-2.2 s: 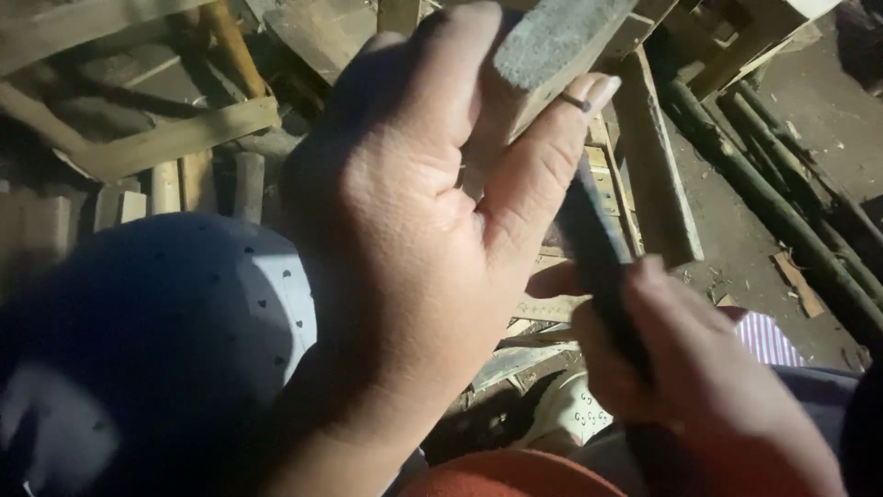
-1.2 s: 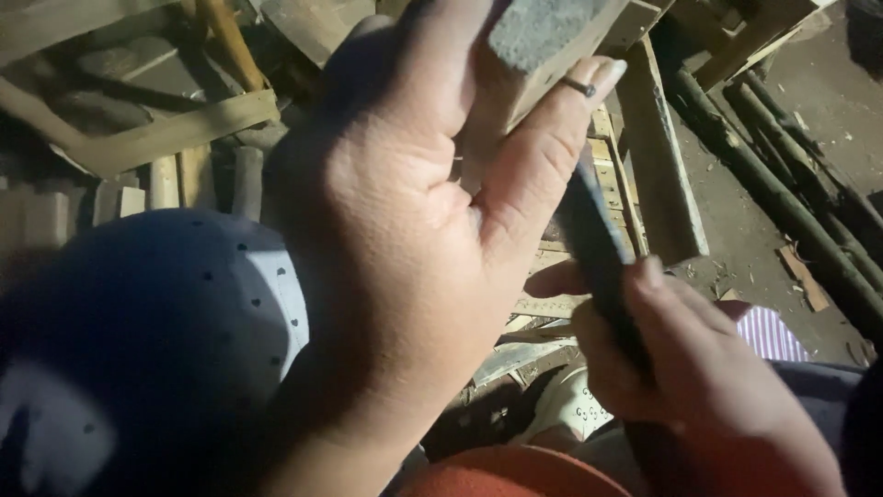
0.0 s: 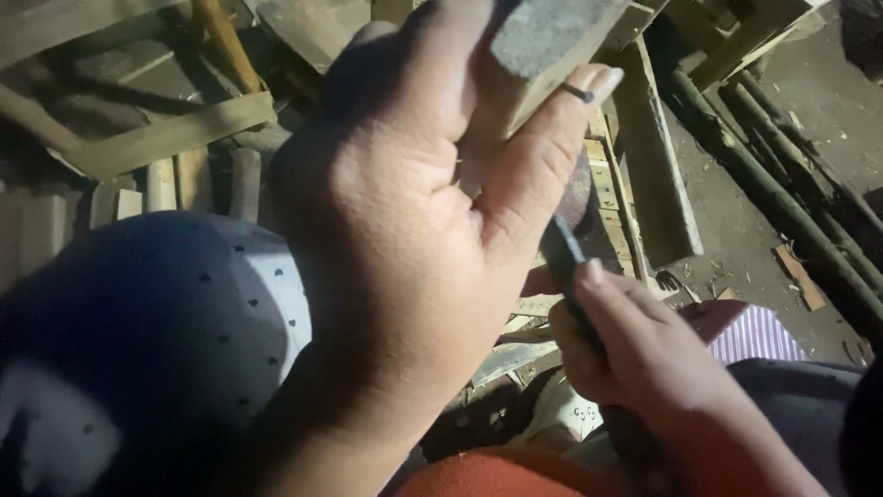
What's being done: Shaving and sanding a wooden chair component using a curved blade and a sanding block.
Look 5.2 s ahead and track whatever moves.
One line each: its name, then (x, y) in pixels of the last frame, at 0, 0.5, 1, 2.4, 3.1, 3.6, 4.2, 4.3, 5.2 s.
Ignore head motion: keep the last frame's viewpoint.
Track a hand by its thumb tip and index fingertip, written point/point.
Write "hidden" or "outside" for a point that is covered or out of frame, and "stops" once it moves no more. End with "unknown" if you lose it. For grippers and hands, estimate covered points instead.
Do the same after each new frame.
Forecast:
wooden slat with nail: (521, 88) (538, 92) (523, 88) (513, 36) (450, 41) outside (439, 44) (429, 47) (428, 49)
curved blade: (563, 246) (558, 257) (552, 252) (526, 226) (534, 202) (550, 163) (513, 135) (503, 127) (498, 137)
left hand: (532, 126)/(484, 50) (545, 129)/(494, 54) (529, 119)/(477, 43) (545, 45)/outside outside outside (370, 1)/outside (366, 4)/outside (362, 15)/outside
right hand: (587, 278)/(598, 329) (568, 274)/(572, 341) (574, 266)/(578, 329) (556, 263)/(507, 288) (556, 307)/(524, 299) (559, 267)/(526, 269) (514, 249)/(502, 304) (509, 249)/(507, 293) (510, 240)/(505, 281)

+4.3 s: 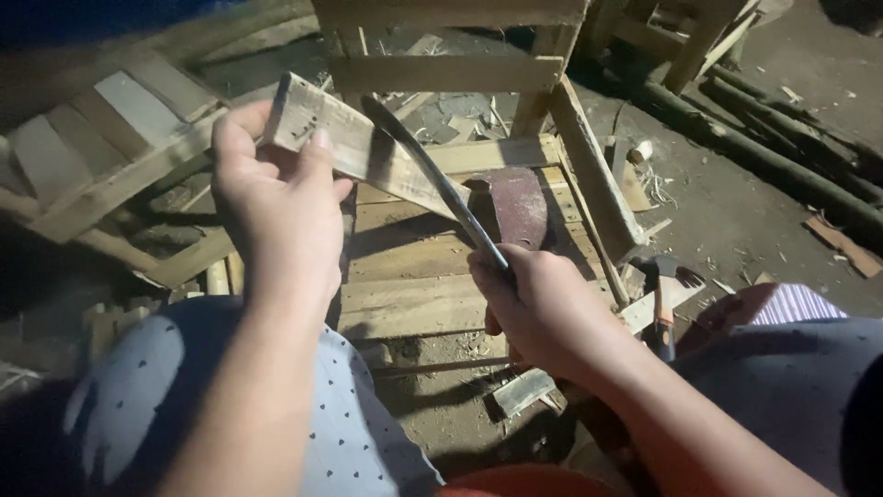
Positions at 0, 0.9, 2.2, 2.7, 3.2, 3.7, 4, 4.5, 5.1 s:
wooden slat with nail: (370, 152) (369, 153) (362, 157) (368, 154) (387, 160) (392, 177) (395, 173) (401, 182) (396, 181)
curved blade: (441, 185) (449, 189) (445, 202) (440, 195) (453, 201) (431, 207) (423, 198) (444, 201) (523, 217)
left hand: (320, 141)/(282, 112) (320, 148)/(284, 110) (304, 147)/(266, 121) (316, 156)/(283, 107) (328, 165)/(310, 91) (355, 150)/(315, 97) (359, 154)/(323, 109) (357, 157)/(325, 111) (347, 138)/(325, 104)
right hand: (472, 272)/(484, 306) (481, 264)/(490, 298) (487, 280)/(494, 296) (482, 287)/(487, 295) (489, 290)/(488, 301) (478, 309)/(479, 318) (481, 306)/(482, 312) (486, 297)/(490, 316) (549, 293)/(553, 332)

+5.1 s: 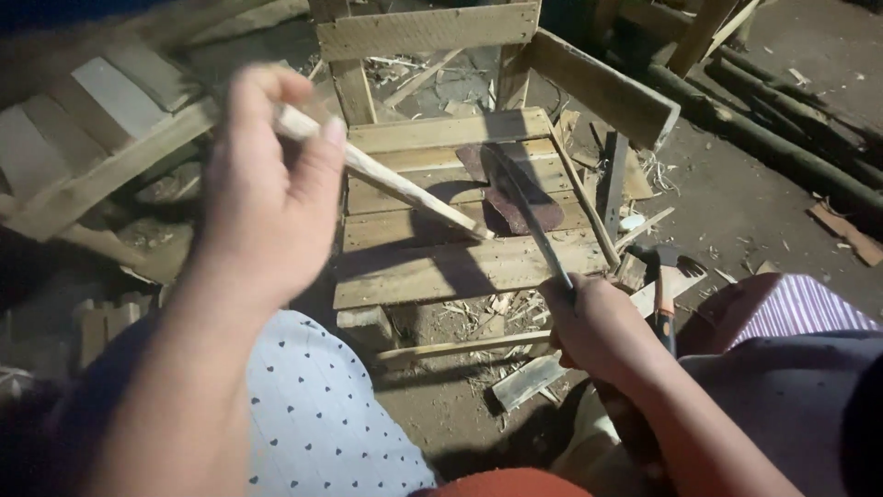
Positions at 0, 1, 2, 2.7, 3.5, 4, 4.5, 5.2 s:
wooden slat with nail: (384, 177) (391, 147) (384, 147) (378, 146) (367, 147) stops
curved blade: (524, 210) (533, 260) (456, 203) (452, 200) (457, 211) (453, 213) (462, 222) (442, 215)
left hand: (329, 130)/(303, 93) (354, 77)/(323, 62) (362, 86)/(324, 74) (348, 83)/(311, 74) (316, 82)/(282, 74) (316, 85)/(281, 80) (306, 85)/(276, 82) (326, 100)/(298, 81)
right hand: (552, 290)/(556, 330) (563, 340)/(573, 383) (490, 277)/(492, 315) (487, 280)/(499, 321) (490, 283)/(504, 324) (490, 295)/(493, 308) (495, 303)/(501, 318) (479, 303)/(483, 329)

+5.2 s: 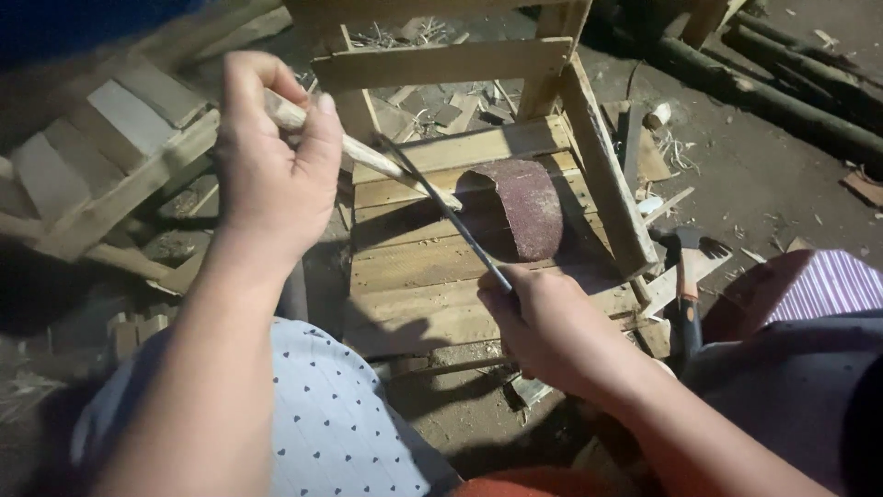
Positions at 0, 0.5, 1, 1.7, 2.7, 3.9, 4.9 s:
wooden slat with nail: (362, 155) (362, 154) (361, 155) (355, 161) (367, 172) (375, 176) (377, 178)
curved blade: (444, 210) (446, 209) (454, 211) (453, 220) (464, 210) (471, 205) (464, 207)
left hand: (319, 106)/(289, 90) (314, 102)/(284, 97) (313, 101)/(283, 96) (305, 123)/(280, 103) (316, 158)/(300, 151) (332, 160)/(320, 160) (337, 170)/(326, 171)
right hand: (485, 295)/(491, 320) (486, 295)/(489, 319) (492, 286)/(501, 321) (493, 296)/(498, 313) (499, 282)/(513, 321) stops

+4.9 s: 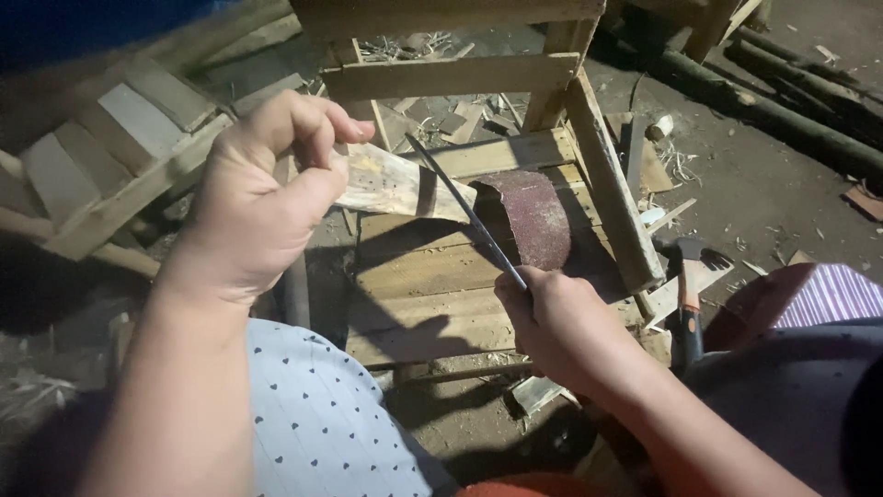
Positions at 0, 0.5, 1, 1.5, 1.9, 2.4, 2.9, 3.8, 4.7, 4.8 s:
curved blade: (466, 210) (478, 216) (472, 209) (469, 208) (477, 210) (486, 217) (486, 218) (474, 217) (446, 203) (479, 211)
left hand: (340, 173)/(329, 174) (339, 177)/(327, 171) (336, 171)/(331, 166) (333, 172)/(322, 167) (334, 168)/(325, 165) (334, 168)/(320, 167) (325, 168)/(306, 163) (312, 171)/(308, 137) (336, 163)/(341, 123) (340, 162)/(342, 122)
right hand: (506, 285)/(516, 327) (514, 286)/(521, 323) (508, 285)/(517, 325) (507, 285)/(519, 320) (512, 285)/(517, 319) (518, 288)/(521, 306) (518, 290)/(528, 318) (510, 293)/(519, 328) (500, 304)/(504, 311) (517, 288)/(518, 307)

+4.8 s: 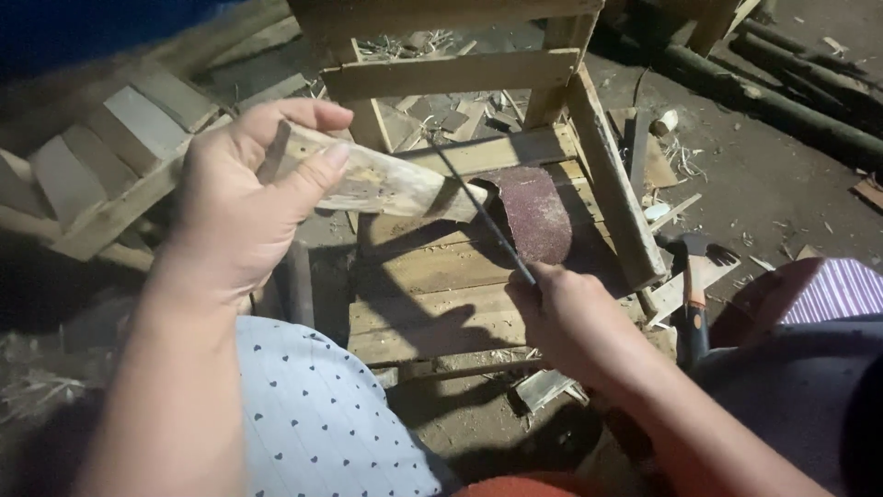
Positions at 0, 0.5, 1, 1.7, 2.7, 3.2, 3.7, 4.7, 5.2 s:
curved blade: (480, 210) (445, 203) (447, 205) (451, 207) (454, 207) (459, 205) (467, 208) stops
left hand: (339, 163)/(341, 124) (334, 158)/(337, 121) (337, 169)/(341, 130) (336, 175)/(341, 131) (345, 176)/(350, 138) (346, 170)/(351, 131) (346, 176)/(353, 136) (356, 188)/(365, 146) (344, 176)/(350, 136)
right hand: (519, 286)/(521, 305) (501, 312)/(501, 306) (499, 305)/(502, 315) (500, 303)/(506, 321) (505, 305)/(509, 312) (509, 302)/(512, 320) (512, 299)/(517, 319) (506, 305)/(509, 325) (511, 305)/(509, 321)

